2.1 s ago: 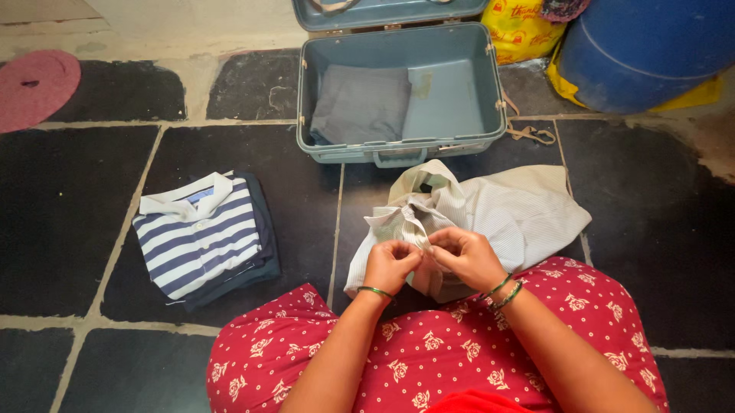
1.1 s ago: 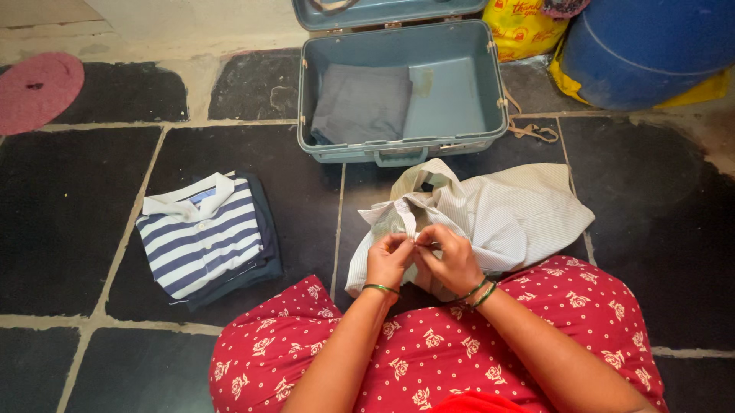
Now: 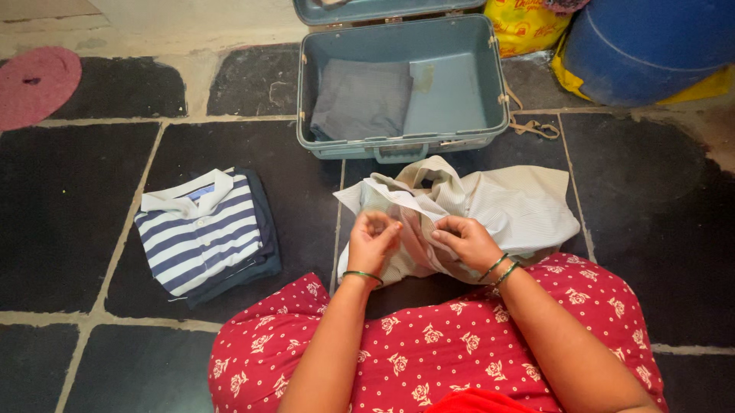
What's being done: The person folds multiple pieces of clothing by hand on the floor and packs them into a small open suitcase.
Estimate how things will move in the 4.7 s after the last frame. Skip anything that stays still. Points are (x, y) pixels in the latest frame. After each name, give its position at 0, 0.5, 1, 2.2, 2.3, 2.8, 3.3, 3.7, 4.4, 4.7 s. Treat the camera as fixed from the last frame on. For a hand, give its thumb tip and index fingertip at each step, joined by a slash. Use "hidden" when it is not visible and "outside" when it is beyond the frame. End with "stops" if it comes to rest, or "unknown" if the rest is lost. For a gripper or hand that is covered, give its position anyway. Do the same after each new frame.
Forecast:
left hand: (400, 222)/(389, 218) (416, 245)/(417, 240) (422, 247)/(422, 247) (414, 236)/(417, 238) (414, 236)/(416, 239) (412, 239)/(417, 240) (410, 233)/(412, 238) (406, 233)/(397, 234) (412, 230)/(396, 233) (401, 224)/(384, 224)
right hand: (435, 235)/(432, 235) (428, 242)/(422, 246) (435, 235)/(425, 237) (428, 237)/(422, 237) (427, 238)/(420, 235) (421, 243)/(420, 241) (418, 241)/(423, 234) (418, 240)/(419, 232) (428, 234)/(422, 230) (430, 234)/(428, 225)

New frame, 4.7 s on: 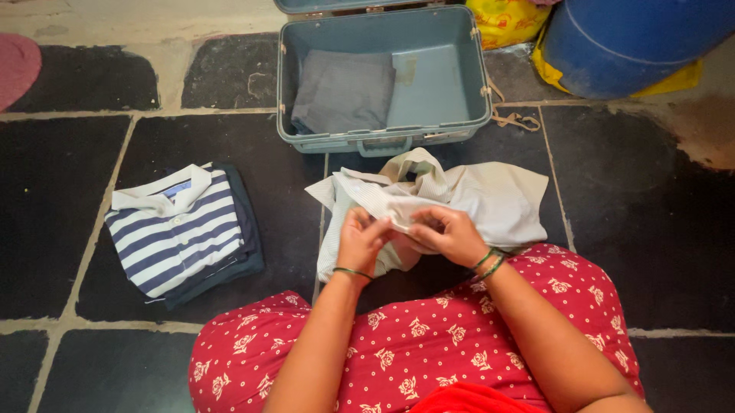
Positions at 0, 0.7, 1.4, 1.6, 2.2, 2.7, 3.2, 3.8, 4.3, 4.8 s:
left hand: (385, 219)/(368, 220) (391, 232)/(375, 232) (375, 222)/(373, 226) (363, 222)/(354, 220) (391, 233)/(391, 238) (397, 234)/(381, 235) (394, 235)/(381, 234) (391, 229)/(370, 226) (358, 214)/(345, 214) (388, 239)/(385, 236)
right hand: (415, 230)/(413, 220) (407, 227)/(410, 218) (408, 224)/(408, 223) (413, 221)/(408, 221) (408, 229)/(401, 225) (407, 233)/(410, 218) (409, 237)/(412, 219) (402, 238)/(410, 221) (412, 250)/(415, 241) (405, 236)/(402, 229)

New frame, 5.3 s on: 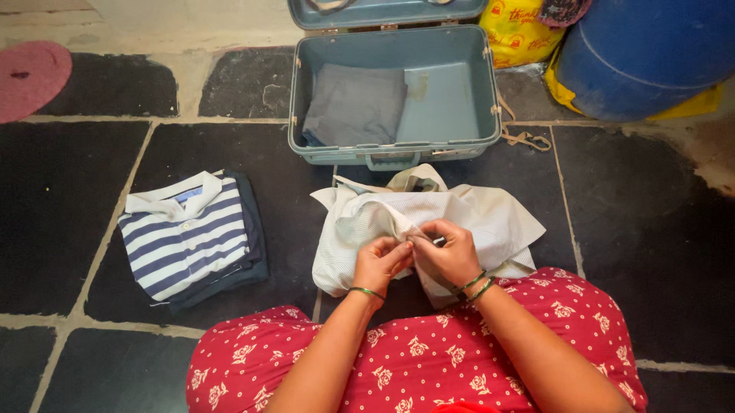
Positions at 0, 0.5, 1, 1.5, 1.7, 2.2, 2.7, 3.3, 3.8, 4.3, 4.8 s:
left hand: (407, 244)/(408, 246) (403, 244)/(402, 241) (401, 241)/(399, 238) (403, 244)/(401, 241) (406, 248)/(399, 240) (402, 241)/(386, 237) (397, 241)/(381, 240) (401, 241)/(381, 240) (397, 240)/(379, 243) (397, 239)/(381, 246) (378, 230)/(369, 223)
right hand: (415, 237)/(415, 231) (411, 247)/(412, 240) (417, 246)/(410, 238) (418, 248)/(409, 243) (417, 247)/(410, 245) (410, 250)/(409, 240) (411, 249)/(411, 243) (409, 249)/(410, 241) (410, 249)/(410, 243) (407, 251)/(406, 245) (416, 258)/(410, 254)

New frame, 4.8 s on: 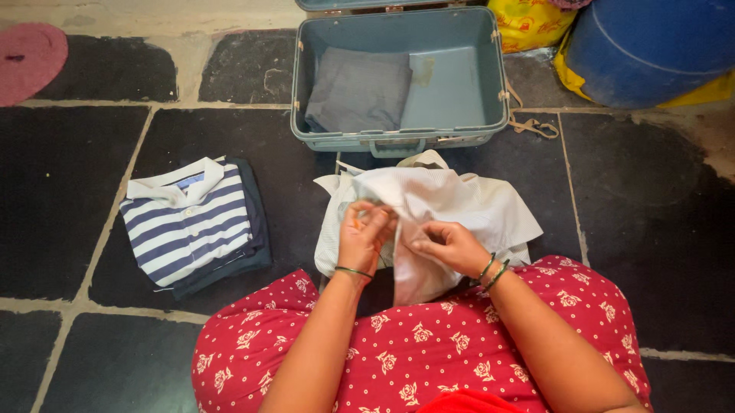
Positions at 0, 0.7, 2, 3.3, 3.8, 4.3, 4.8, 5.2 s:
cream pinstriped button-up shirt: (427, 215) (425, 212) (427, 212) (427, 213) (428, 214) (425, 215) (427, 228) (426, 236)
left hand: (380, 218)/(371, 211) (411, 237)/(411, 241) (410, 242)/(396, 236) (411, 239)/(394, 231) (406, 239)/(386, 227) (406, 237)/(384, 234) (368, 212)/(340, 211) (339, 220)/(305, 226)
right hand: (418, 246)/(412, 242) (416, 231)/(417, 227) (417, 240)/(423, 234) (421, 241)/(419, 241) (412, 244)/(414, 236) (421, 237)/(416, 234) (413, 267)/(409, 258) (427, 269)/(431, 262)

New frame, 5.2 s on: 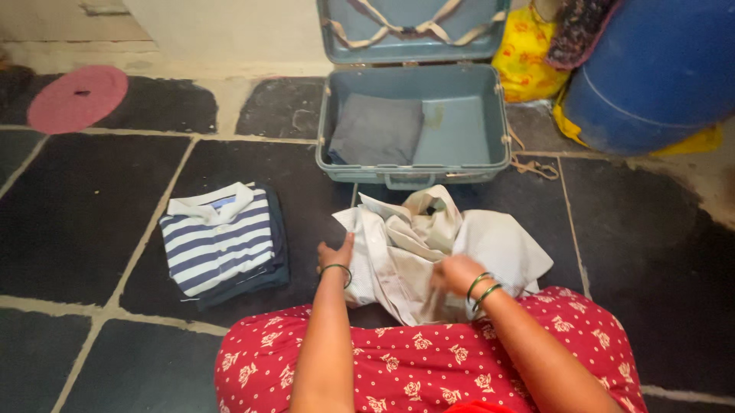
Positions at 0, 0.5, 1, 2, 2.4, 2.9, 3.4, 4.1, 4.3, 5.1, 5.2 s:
cream pinstriped button-up shirt: (434, 255) (419, 236) (420, 237) (431, 240) (434, 241) (432, 238) (446, 230) (462, 207) (400, 212) (414, 228) (414, 228)
left hand: (354, 236)/(321, 242) (330, 213)/(334, 207) (379, 321)/(399, 287) (404, 294)/(419, 269) (402, 261)/(408, 250) (411, 295)/(395, 259) (411, 270)/(397, 238) (359, 219)/(357, 216) (249, 181)/(251, 179) (510, 324)/(500, 297) (511, 359)/(506, 309)
right hand: (435, 284)/(438, 279) (482, 174)/(475, 161) (567, 211)/(580, 202) (463, 282)/(457, 280) (476, 279)/(462, 238) (479, 203)/(480, 199) (495, 161)/(494, 161) (549, 125)/(552, 119) (506, 153)/(498, 137) (551, 143)/(546, 123) (557, 173)/(559, 154)

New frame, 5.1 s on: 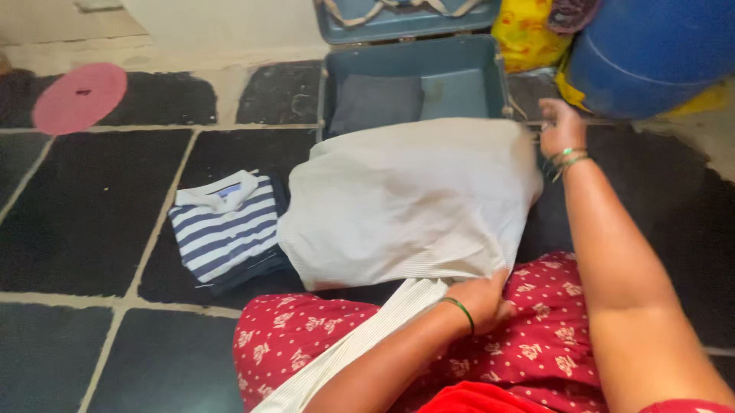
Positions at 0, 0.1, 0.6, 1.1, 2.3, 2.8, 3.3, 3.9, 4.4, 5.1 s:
cream pinstriped button-up shirt: (411, 212) (411, 212) (410, 224) (424, 207) (421, 220) (422, 236) (410, 250) (415, 255) (428, 247) (425, 244)
left hand: (509, 302)/(499, 276) (511, 336)/(505, 288) (355, 390)/(351, 369) (397, 279)/(382, 250) (300, 274)/(304, 270) (292, 300)/(297, 296) (331, 275)/(338, 250) (331, 227)/(330, 208) (320, 224)/(314, 216) (307, 208)/(306, 209)
right hand: (547, 121)/(541, 101) (554, 151)/(556, 132) (453, 325)/(434, 298) (553, 199)/(544, 189) (523, 224)/(542, 235) (548, 246)/(553, 244) (500, 257)/(494, 249) (476, 141)/(477, 141) (526, 182)/(519, 186) (515, 164)/(522, 170)

